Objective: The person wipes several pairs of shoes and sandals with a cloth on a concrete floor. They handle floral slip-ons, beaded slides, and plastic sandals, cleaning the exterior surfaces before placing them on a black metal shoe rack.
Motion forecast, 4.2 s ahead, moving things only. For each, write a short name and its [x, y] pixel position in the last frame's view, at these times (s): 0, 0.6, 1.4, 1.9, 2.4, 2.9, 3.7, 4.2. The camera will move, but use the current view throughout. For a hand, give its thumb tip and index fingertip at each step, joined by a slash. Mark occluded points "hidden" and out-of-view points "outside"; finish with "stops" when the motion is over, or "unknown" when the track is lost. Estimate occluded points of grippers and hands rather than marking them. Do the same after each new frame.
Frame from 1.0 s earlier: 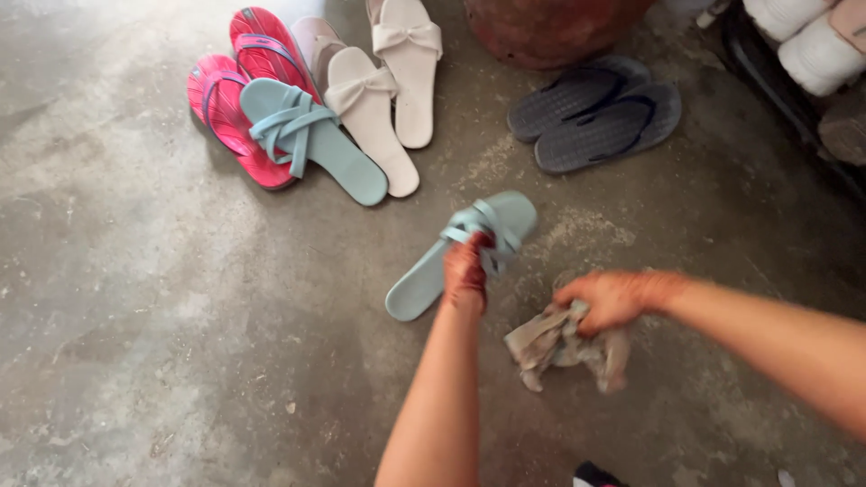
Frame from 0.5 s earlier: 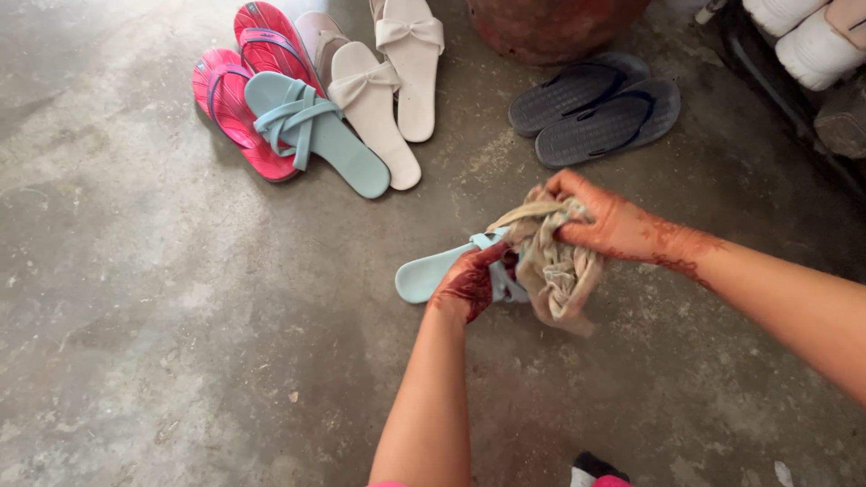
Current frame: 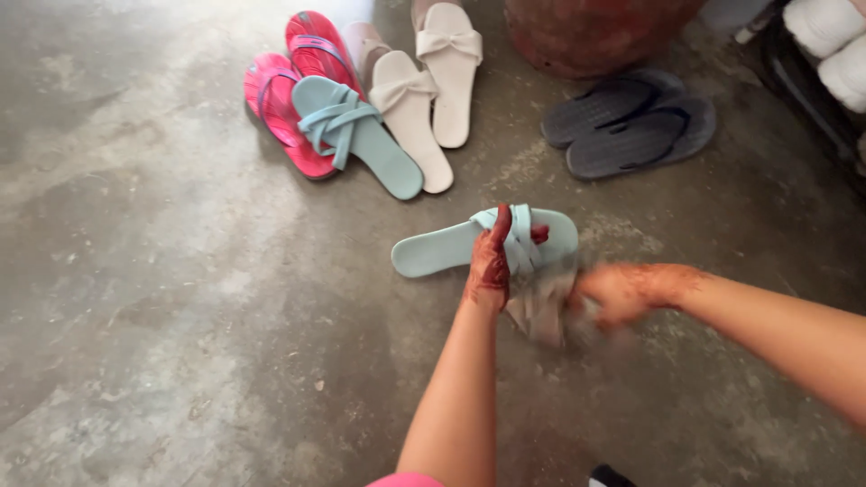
light blue cross-strap sandal: [484, 245] [465, 256] [463, 273] [484, 259] [475, 270] [468, 261] [490, 237] [495, 244]
beige cleaning cloth: [548, 303] [589, 324] [555, 135] [558, 286] [533, 234] [534, 178] [497, 266] [530, 152]
left hand: [492, 203]/[528, 212] [460, 201]/[519, 205] [437, 217]/[519, 227] [445, 212]/[535, 219] [459, 207]/[530, 214] [444, 201]/[522, 197] [459, 195]/[498, 185] [467, 215]/[478, 196]
right hand: [603, 316]/[571, 288] [614, 308]/[597, 312] [585, 154]/[586, 114] [588, 313]/[546, 287] [552, 288]/[539, 274] [542, 261]/[521, 233] [545, 265]/[525, 248] [513, 268]/[500, 236]

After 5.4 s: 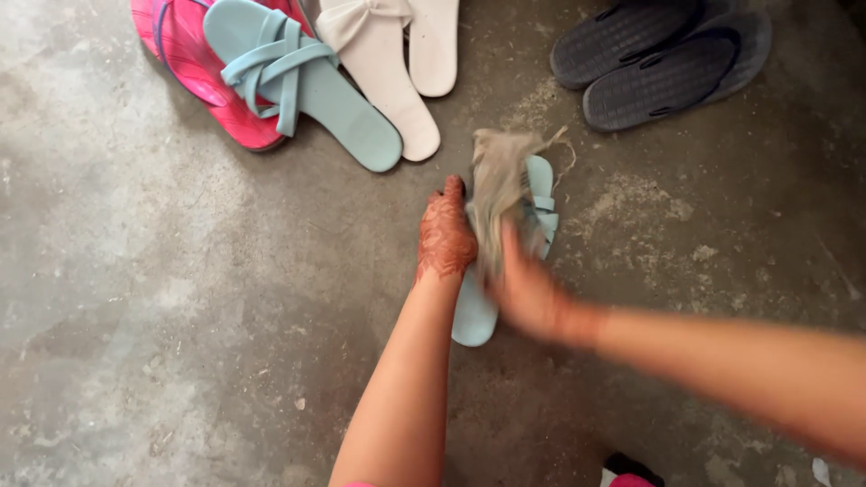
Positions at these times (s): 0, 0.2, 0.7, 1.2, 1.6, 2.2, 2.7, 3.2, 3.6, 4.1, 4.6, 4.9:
light blue cross-strap sandal: [499, 250] [505, 249] [499, 241] [496, 244] [502, 232] [498, 233] [498, 231] [501, 228] [494, 236] [495, 231] [497, 236] [504, 236]
beige cleaning cloth: [503, 196] [494, 309] [490, 387] [534, 244] [521, 224] [520, 207] [490, 253] [529, 285] [533, 234] [567, 190] [521, 248] [519, 311]
left hand: [465, 221]/[457, 181] [477, 228]/[462, 205] [478, 224]/[459, 221] [476, 234]/[433, 198] [473, 226]/[444, 206] [475, 226]/[452, 219] [468, 221]/[446, 217] [474, 223]/[449, 219] [473, 227]/[448, 221] [472, 227]/[450, 220] [471, 232]/[451, 227] [467, 243]/[453, 233]
right hand: [482, 282]/[496, 218] [515, 370]/[481, 335] [507, 385]/[481, 350] [541, 220]/[506, 189] [524, 227]/[489, 199] [522, 240]/[517, 201] [510, 291]/[479, 269] [539, 250]/[519, 244] [547, 222]/[513, 188] [605, 145]/[603, 119] [546, 243]/[531, 233] [522, 331]/[491, 287]

